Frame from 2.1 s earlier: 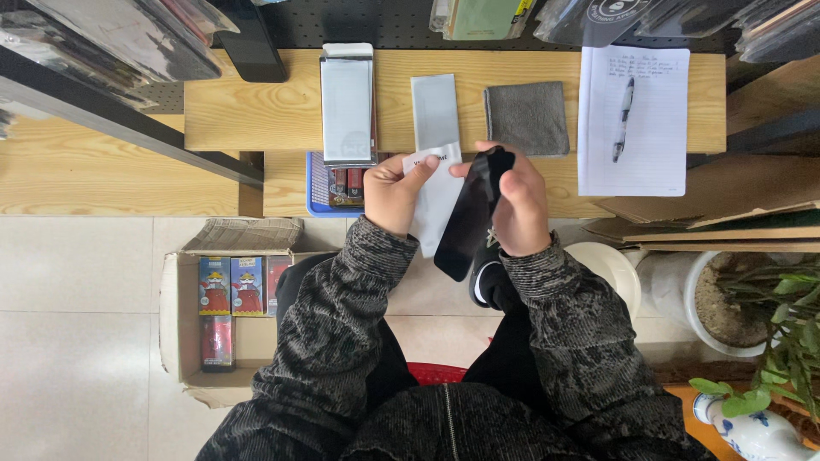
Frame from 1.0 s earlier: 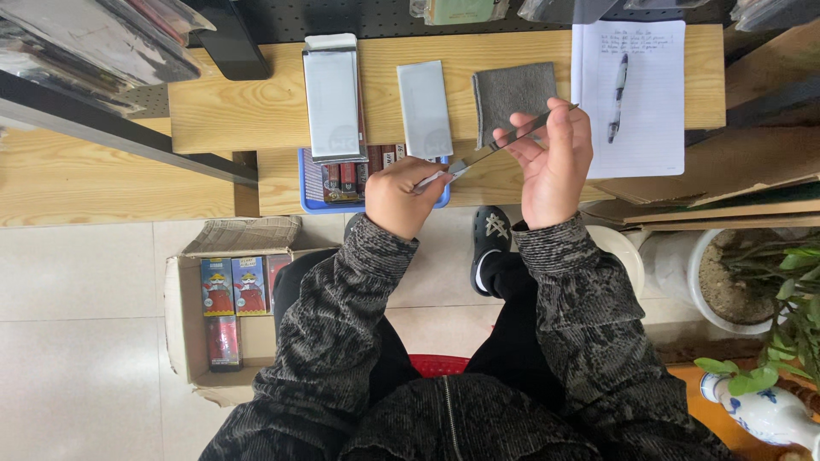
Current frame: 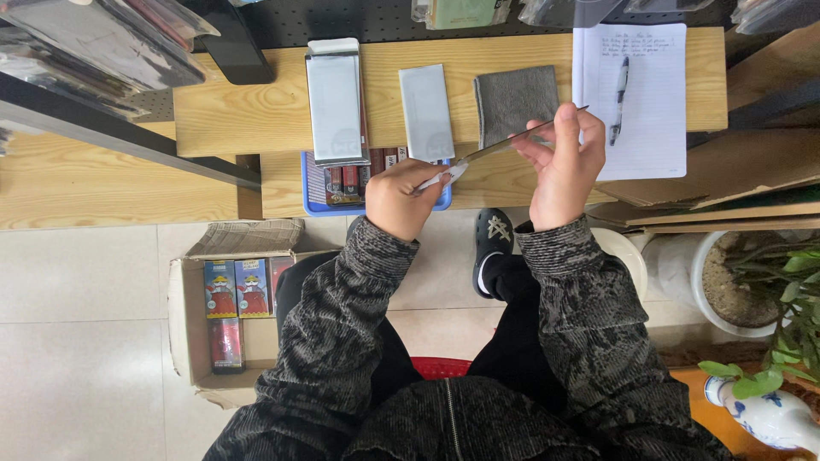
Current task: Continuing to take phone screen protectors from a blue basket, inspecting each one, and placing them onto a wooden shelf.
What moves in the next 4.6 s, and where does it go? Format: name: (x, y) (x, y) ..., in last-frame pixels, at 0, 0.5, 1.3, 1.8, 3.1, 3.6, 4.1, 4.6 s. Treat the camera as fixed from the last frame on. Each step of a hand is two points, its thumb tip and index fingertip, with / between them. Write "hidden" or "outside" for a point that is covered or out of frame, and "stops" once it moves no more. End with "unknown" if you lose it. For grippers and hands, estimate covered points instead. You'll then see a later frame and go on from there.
black glass screen protector: (518, 136) (516, 139) (457, 148) hidden hidden hidden hidden hidden
white paper sleeve: (439, 177) (444, 179) (438, 207) (433, 206) (424, 169) (460, 197) (456, 201) (327, 110)
left hand: (442, 180)/(449, 171) (450, 185)/(455, 175) (455, 176)/(450, 175) (445, 167)/(442, 171) (413, 154)/(415, 162) (459, 186)/(446, 192) (456, 181)/(440, 190) (315, 120)/(297, 94)
right hand: (570, 111)/(567, 119) (565, 111)/(561, 119) (466, 168)/(476, 125) (449, 190)/(445, 161) (404, 226)/(404, 233) (489, 152)/(476, 172) (495, 138)/(480, 154) (424, 196)/(422, 193)

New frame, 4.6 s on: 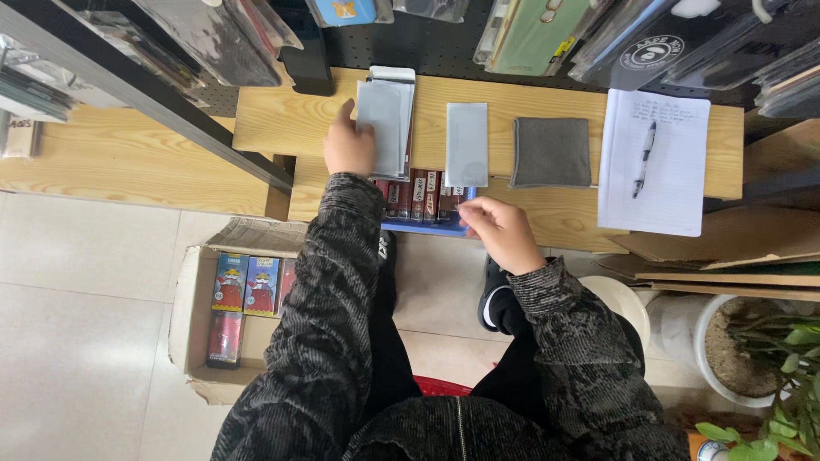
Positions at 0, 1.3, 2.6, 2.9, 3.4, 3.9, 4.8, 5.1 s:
white paper sleeve: (466, 145) (468, 147) (445, 200) (460, 193) (476, 192) (474, 195) (525, 262) (546, 266)
black glass screen protector: hidden hidden hidden hidden (479, 119) (471, 115) (541, 187) (572, 179)
left hand: (368, 134)/(355, 109) (409, 158)/(376, 120) (410, 170)/(482, 180) (427, 168)/(491, 179) (438, 170)/(507, 185) (434, 177)/(510, 187) (484, 217)/(545, 261) (510, 240)/(559, 281)
right hand: (462, 217)/(459, 214) (476, 178)/(485, 186) (443, 234)/(445, 254) (455, 233)/(455, 245) (473, 236)/(471, 233) (466, 243)/(465, 248) (590, 194)/(533, 156) (627, 183)/(579, 148)

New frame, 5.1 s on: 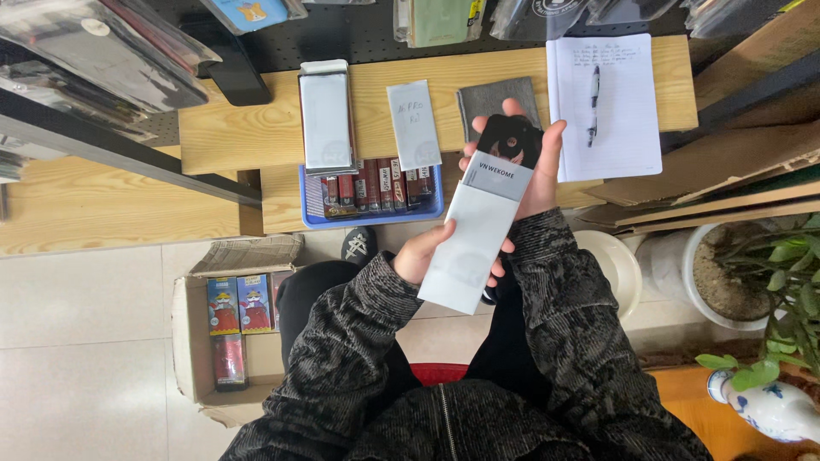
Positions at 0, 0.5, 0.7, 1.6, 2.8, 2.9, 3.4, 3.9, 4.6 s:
white paper sleeve: (473, 236) (466, 243) (467, 245) (471, 249) (408, 197) (406, 196) (362, 171) (413, 200) (381, 174)
black glass screen protector: (507, 143) (485, 161) (487, 160) (542, 157) (426, 208) (423, 206) (379, 184) (426, 207) (391, 186)
left hand: (454, 217)/(512, 247) (462, 252)/(499, 220) (459, 263)/(496, 216) (464, 251)/(513, 241) (400, 188)/(443, 183) (398, 186)/(436, 177) (340, 167)/(397, 154) (402, 191)/(432, 180) (357, 167)/(414, 160)
right hand: (560, 138)/(507, 112) (532, 146)/(480, 131) (533, 147)/(480, 130) (612, 116)/(566, 101) (452, 205)/(439, 149) (445, 216)/(427, 160) (391, 301)/(362, 255) (439, 239)/(410, 189) (393, 303)/(366, 254)

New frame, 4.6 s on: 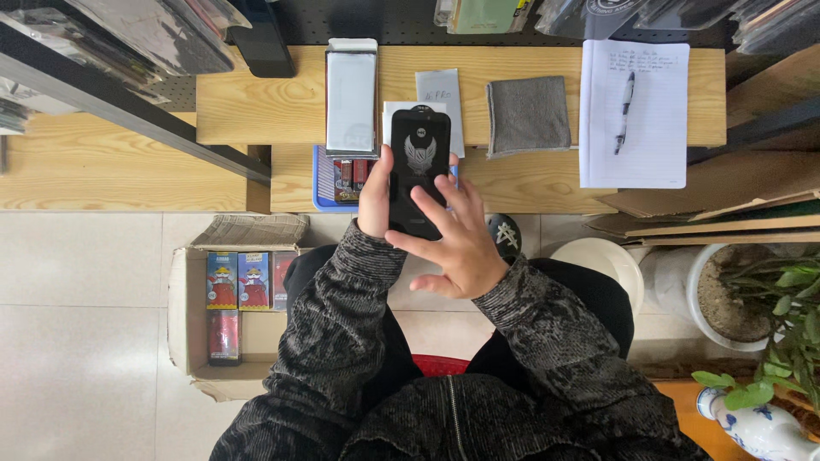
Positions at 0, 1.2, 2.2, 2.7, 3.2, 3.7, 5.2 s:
white paper sleeve: (410, 160) (417, 169) (438, 192) (431, 186) (405, 164) (362, 155) (381, 167)
black glass screen protector: (419, 173) (425, 174) (454, 201) (446, 190) (418, 170) (370, 148) (400, 155)
left hand: (387, 150)/(446, 148) (393, 154)/(451, 153) (439, 189)/(476, 179) (419, 170)/(455, 162) (386, 147)/(436, 136) (332, 137)/(373, 109) (371, 143)/(397, 125)
right hand: (414, 294)/(389, 241) (414, 286)/(389, 237) (483, 203)/(484, 134) (478, 194)/(482, 128) (454, 215)/(447, 156) (440, 256)/(416, 202) (422, 275)/(407, 222)

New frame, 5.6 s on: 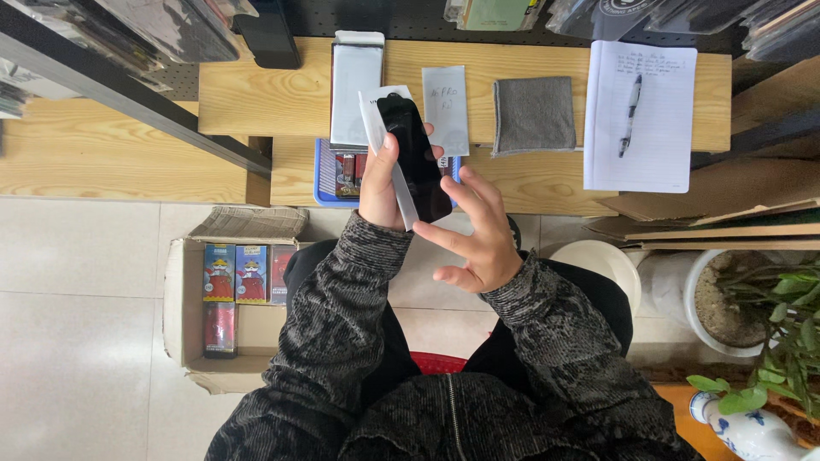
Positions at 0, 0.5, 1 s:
white paper sleeve: (395, 164) (433, 171) (467, 187)
black glass screen protector: (415, 158) (453, 178) (478, 203)
left hand: (393, 145)/(404, 125) (445, 173)/(441, 131) (489, 254)/(479, 147)
right hand: (437, 285)/(415, 235) (467, 247)/(443, 198) (516, 205)/(493, 155)

